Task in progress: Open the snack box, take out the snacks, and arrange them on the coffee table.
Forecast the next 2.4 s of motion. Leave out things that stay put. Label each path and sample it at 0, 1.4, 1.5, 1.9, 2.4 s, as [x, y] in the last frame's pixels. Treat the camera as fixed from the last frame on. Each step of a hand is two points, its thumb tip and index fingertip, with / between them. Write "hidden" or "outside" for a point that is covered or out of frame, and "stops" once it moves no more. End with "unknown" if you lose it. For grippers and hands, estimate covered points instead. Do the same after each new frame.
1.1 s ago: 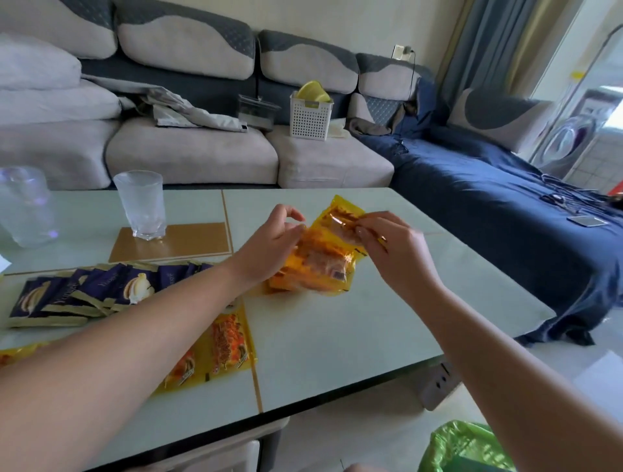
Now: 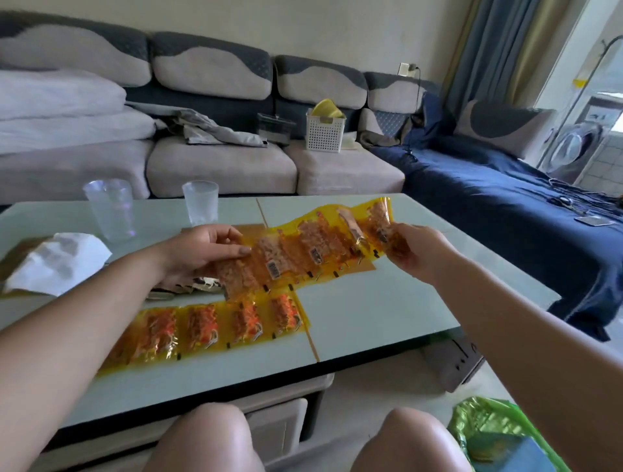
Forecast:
yellow strip of snack packets: [307, 248] [207, 322] [207, 319] [212, 304] [215, 297]
left hand: [252, 257]/[248, 250] [148, 363]/[163, 317] [144, 355]/[164, 313] [150, 333]/[172, 296] [190, 315]/[185, 277]
right hand: [387, 230]/[385, 231] [276, 345]/[254, 320] [278, 340]/[253, 319] [276, 317]/[254, 301] [269, 304]/[257, 278]

